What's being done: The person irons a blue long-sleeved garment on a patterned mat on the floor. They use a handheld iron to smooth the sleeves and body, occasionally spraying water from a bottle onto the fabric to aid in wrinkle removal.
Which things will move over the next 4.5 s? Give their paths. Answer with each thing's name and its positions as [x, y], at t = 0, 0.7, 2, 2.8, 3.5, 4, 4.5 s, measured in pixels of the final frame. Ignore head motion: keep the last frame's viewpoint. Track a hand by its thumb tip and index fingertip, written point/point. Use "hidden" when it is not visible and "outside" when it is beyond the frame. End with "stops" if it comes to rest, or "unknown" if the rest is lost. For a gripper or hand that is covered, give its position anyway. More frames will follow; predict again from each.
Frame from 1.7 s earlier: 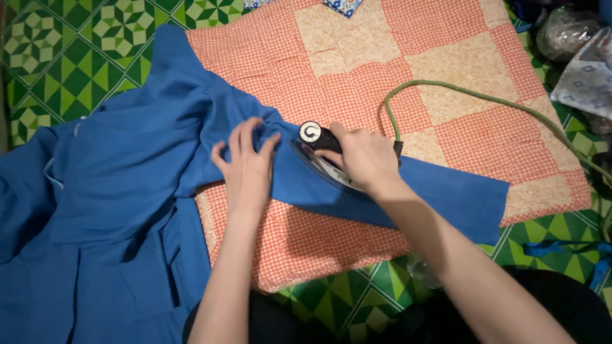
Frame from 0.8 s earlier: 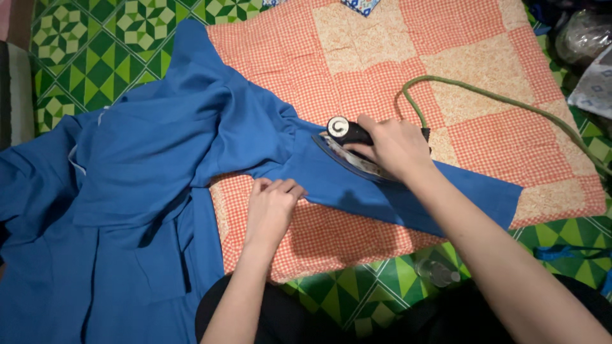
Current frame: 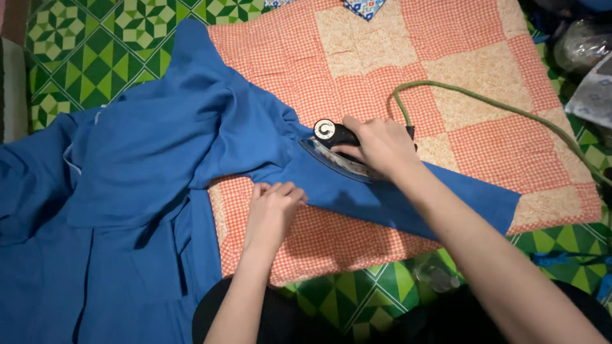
black iron with green cord: [357, 153] [359, 152] [407, 179] [372, 171] [364, 170] [354, 166] [351, 168]
left hand: [305, 201]/[303, 200] [283, 183]/[280, 203] [305, 195]/[262, 170] [294, 144]/[283, 139] [317, 125]/[312, 121] stops
right hand: [332, 150]/[348, 126] [334, 146]/[355, 124] [394, 182]/[404, 155] [357, 176]/[366, 149] [348, 165]/[371, 152] [335, 163]/[357, 148] [334, 166]/[355, 149]

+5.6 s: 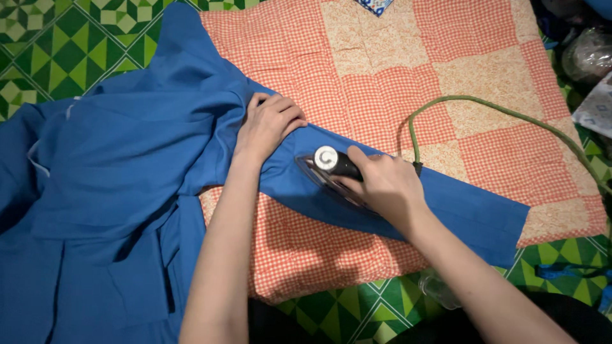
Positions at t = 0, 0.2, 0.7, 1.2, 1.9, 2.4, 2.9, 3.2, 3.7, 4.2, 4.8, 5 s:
black iron with green cord: [351, 182] [349, 186] [354, 179] [355, 177] [373, 186] [388, 190] [412, 202] [440, 205] [465, 214] [497, 224] [483, 217] [435, 204]
blue long-sleeved garment: [174, 186] [174, 186] [174, 187] [175, 187] [175, 188] [181, 186] [183, 188] [189, 188] [194, 186] [197, 185] stops
left hand: [306, 124]/[299, 120] [306, 126]/[299, 121] [305, 125]/[298, 120] [305, 126]/[298, 121] [302, 126]/[296, 121] [302, 148]/[298, 130] [294, 151]/[292, 127] stops
right hand: [334, 180]/[355, 159] [332, 188]/[356, 166] [335, 177]/[358, 159] [335, 174]/[360, 155] [353, 185]/[372, 163] [370, 191]/[389, 168] [394, 203]/[412, 179] [418, 202]/[442, 179] [444, 214]/[468, 193] [481, 224]/[507, 206] [465, 216]/[484, 193] [414, 203]/[428, 179]

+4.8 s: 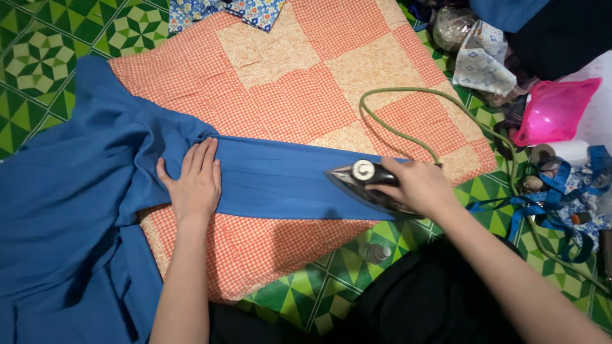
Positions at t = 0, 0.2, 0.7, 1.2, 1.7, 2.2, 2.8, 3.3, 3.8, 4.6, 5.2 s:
black iron with green cord: [385, 186] [345, 184] [355, 182] [411, 190] [414, 182] [366, 185] [311, 188] [359, 186] [389, 193] [379, 176] [369, 174]
left hand: [216, 161]/[211, 141] [216, 162]/[211, 143] [245, 188]/[244, 184] [217, 171]/[215, 157] [195, 157]/[193, 131] [224, 210]/[228, 178] [198, 211]/[202, 206] [304, 234]/[300, 233] [258, 213]/[246, 190] [342, 223]/[343, 215] [349, 225]/[356, 211]
right hand: [371, 189]/[383, 166] [326, 187]/[336, 165] [336, 183]/[348, 161] [398, 190]/[413, 168] [401, 183]/[415, 161] [356, 186]/[361, 163] [291, 194]/[300, 170] [337, 190]/[347, 163] [380, 198]/[389, 174] [366, 181]/[377, 159] [349, 178]/[365, 157]

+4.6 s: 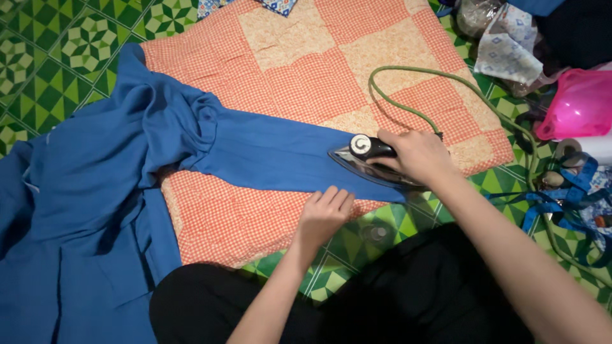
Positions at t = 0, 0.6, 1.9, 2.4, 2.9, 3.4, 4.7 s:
black iron with green cord: [384, 161] [374, 158] [363, 165] [292, 170] [270, 167] [305, 170] [268, 153]
blue long-sleeved garment: [140, 182] [140, 182] [134, 185] [125, 188] [114, 189] stops
left hand: [344, 203]/[346, 196] [351, 206]/[358, 192] [229, 170]/[204, 140] [205, 158]/[193, 141] [205, 158]/[188, 137] [196, 146]/[196, 136] [190, 148]/[192, 139]
right hand: [370, 164]/[384, 144] [354, 161]/[371, 141] [348, 169]/[358, 145] [273, 172]/[284, 147] [252, 169]/[264, 147] [285, 166]/[305, 151] [247, 150]/[267, 135]

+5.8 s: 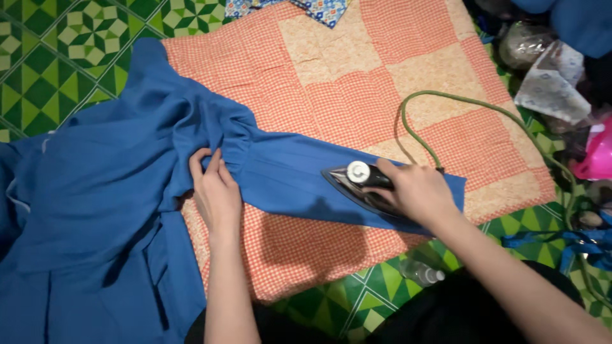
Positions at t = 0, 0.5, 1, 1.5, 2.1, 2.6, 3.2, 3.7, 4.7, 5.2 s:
black iron with green cord: [381, 191] [447, 205] [370, 187] [396, 196] [422, 201] [309, 178] [370, 197] [315, 190] [447, 206] [476, 130]
left hand: [220, 162]/[220, 151] [220, 160]/[217, 150] [222, 159]/[219, 149] [218, 161]/[217, 150] [218, 159]/[216, 148] [220, 161]/[218, 150] [249, 180]/[212, 147] [242, 188]/[210, 144] [237, 186]/[202, 146] [224, 174]/[210, 148]
right hand: [366, 193]/[381, 168] [443, 214]/[455, 191] [354, 189]/[362, 163] [381, 197]/[391, 172] [418, 209]/[428, 184] [290, 180]/[305, 158] [357, 203]/[366, 176] [300, 191]/[311, 167] [445, 204]/[454, 181] [459, 118]/[485, 98]

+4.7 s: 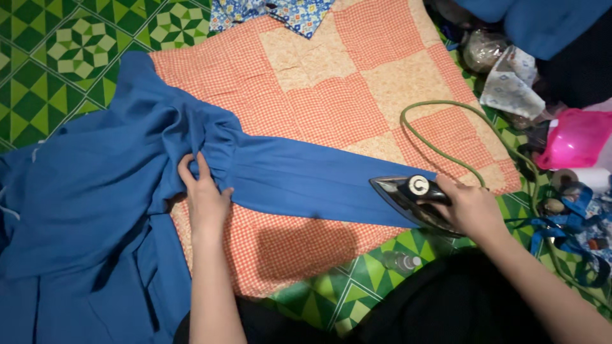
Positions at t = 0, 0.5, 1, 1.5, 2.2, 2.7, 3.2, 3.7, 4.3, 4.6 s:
black iron with green cord: [430, 204] [453, 133] [455, 118] stops
blue long-sleeved garment: [145, 204] [152, 198] [145, 207] [148, 212] [151, 203] [156, 214] [138, 203] [88, 149] [154, 188] [162, 180]
left hand: [231, 190]/[197, 151] [218, 178]/[205, 153] [185, 160]/[187, 157] [189, 159]/[197, 151] [167, 184]/[165, 162] [134, 182]/[125, 164] [0, 146]/[5, 122] [14, 164]/[33, 143] [171, 228]/[183, 202] [247, 114]/[248, 107]
right hand: [430, 203]/[437, 181] [440, 123]/[462, 104] [421, 203]/[424, 189] [421, 196]/[422, 186] [407, 193]/[419, 182] [460, 183]/[459, 163] [523, 120]/[525, 111] [611, 25]/outside [422, 232]/[423, 216] [430, 181]/[436, 169]

